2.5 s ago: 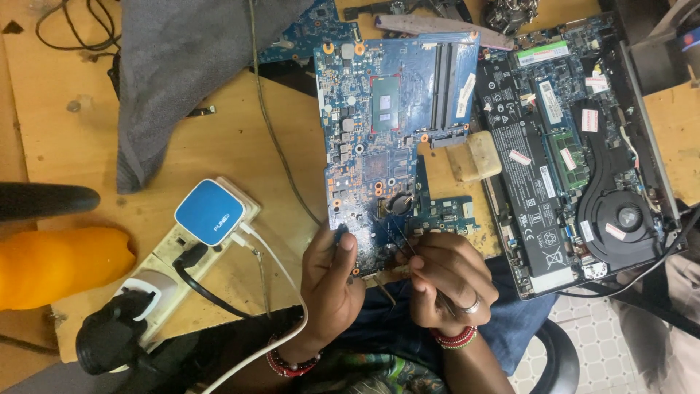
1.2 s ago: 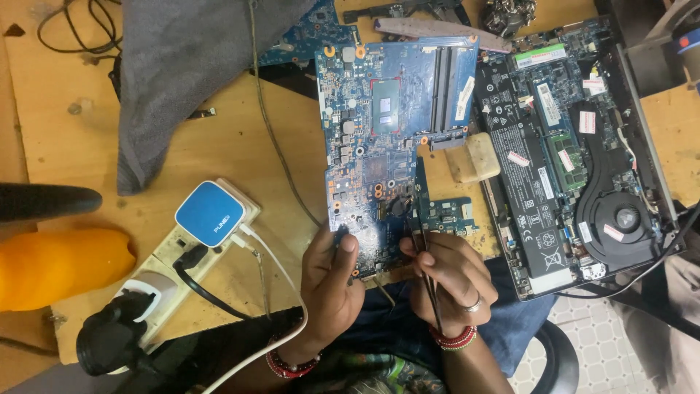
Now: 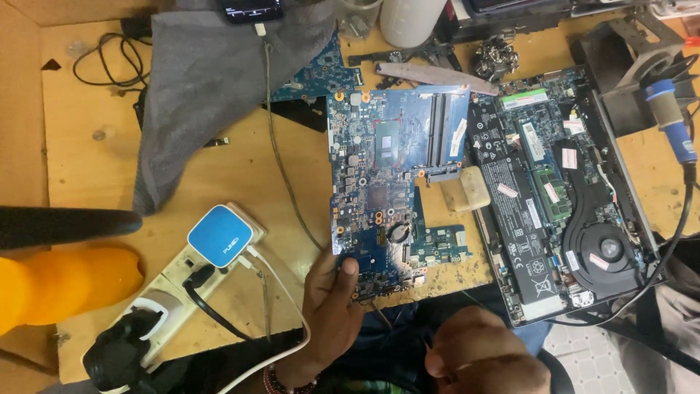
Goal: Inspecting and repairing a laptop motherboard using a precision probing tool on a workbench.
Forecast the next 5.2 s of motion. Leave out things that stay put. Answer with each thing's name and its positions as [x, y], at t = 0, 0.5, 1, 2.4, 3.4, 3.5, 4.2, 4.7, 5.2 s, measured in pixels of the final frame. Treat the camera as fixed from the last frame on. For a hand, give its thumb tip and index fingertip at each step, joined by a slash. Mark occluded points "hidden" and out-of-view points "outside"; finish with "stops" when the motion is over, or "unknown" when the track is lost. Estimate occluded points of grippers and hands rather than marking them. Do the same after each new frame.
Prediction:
blue laptop motherboard: [383, 184] [378, 184] [376, 180] [385, 203] [390, 206] [390, 206] [392, 208] [394, 209] [413, 214]
black precision tweezers: hidden hidden [466, 328] [481, 252] [478, 252] [478, 252] [476, 251] [474, 250] [463, 254]
left hand: [351, 269]/[347, 230] [348, 267]/[348, 231] [355, 271]/[355, 252] [360, 271]/[362, 249] [364, 273]/[368, 264] [364, 273]/[367, 266] [366, 274]/[372, 257] [367, 274]/[374, 254] [379, 276]/[390, 256]
right hand: [450, 329]/[500, 355] [449, 348]/[491, 356] [489, 325]/[485, 343] [470, 269]/[482, 247] [471, 275]/[484, 244] [472, 274]/[484, 244] [470, 273]/[480, 243] [468, 271]/[479, 243] [457, 268]/[473, 260]

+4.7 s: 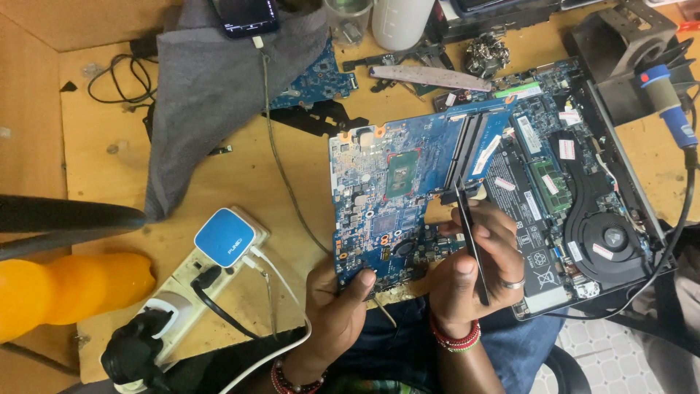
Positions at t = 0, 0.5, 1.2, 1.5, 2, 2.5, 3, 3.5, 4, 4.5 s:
blue laptop motherboard: [394, 208] [412, 212] [421, 214] [421, 214] [420, 212] [395, 198] [352, 186] stops
black precision tweezers: [471, 243] [461, 247] [456, 238] [456, 237] [455, 234] [465, 235] [471, 215] [440, 212] [427, 218] [424, 221]
left hand: [369, 272]/[376, 252] [381, 272]/[391, 253] [387, 272]/[399, 262] [387, 272]/[399, 264] [386, 271]/[401, 254] [371, 266]/[373, 265] [350, 264]/[339, 259] [347, 264]/[344, 257] [348, 265]/[345, 266] [348, 264]/[347, 262]
right hand: [466, 264]/[476, 236] [455, 262]/[471, 253] [454, 254]/[465, 249] [453, 253]/[462, 246] [453, 251]/[462, 245] [462, 251]/[475, 245] [464, 215]/[470, 208] [429, 200]/[434, 194] [422, 207]/[420, 204] [421, 211]/[418, 216]

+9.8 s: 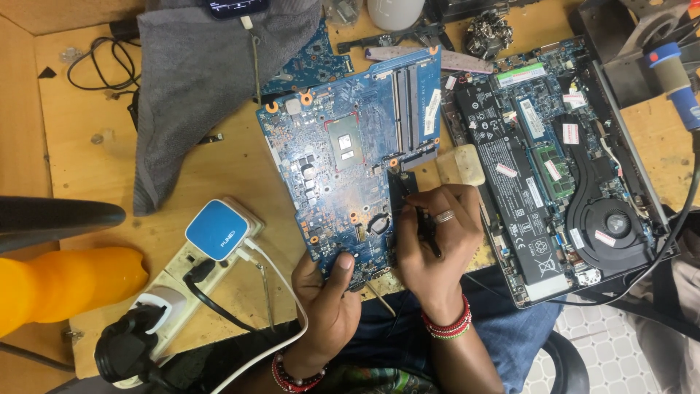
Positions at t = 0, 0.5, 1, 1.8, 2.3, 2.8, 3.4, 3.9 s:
black precision tweezers: [423, 220] [425, 222] [424, 222] [425, 222] [424, 221] [426, 223] [497, 263] [408, 347]
left hand: [347, 256]/[343, 268] [347, 256]/[337, 269] [347, 257]/[343, 263] [347, 257]/[344, 263] [348, 256]/[345, 260] [347, 256]/[346, 259] [342, 254]/[332, 225] [347, 254]/[328, 220]
right hand: [413, 208]/[408, 211] [418, 207]/[410, 212] [415, 209]/[409, 212] [415, 208]/[409, 212] [413, 208]/[406, 210] [416, 207]/[407, 212] [492, 273]/[490, 249] [458, 393]/outside

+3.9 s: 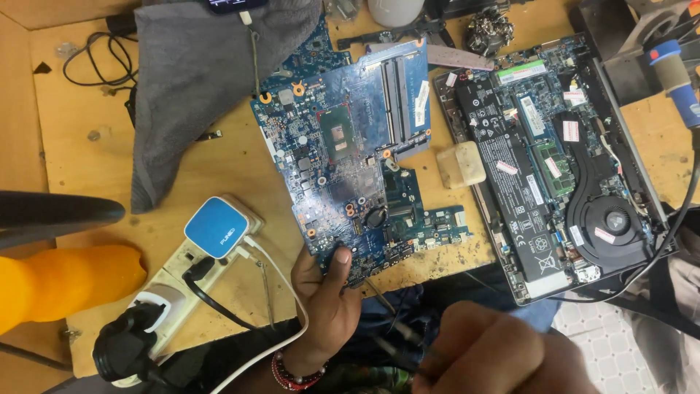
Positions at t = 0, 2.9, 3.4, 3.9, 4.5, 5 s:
blue laptop motherboard: [343, 170] [346, 178] [352, 181] [352, 183] [348, 178] [349, 177]
black precision tweezers: [407, 345] hidden hidden [517, 289] [459, 257] [455, 244]
left hand: [345, 252]/[326, 218] [348, 256]/[312, 218] [345, 260]/[308, 215] [344, 257]/[341, 235] [342, 254]/[336, 225] [342, 254]/[337, 228]

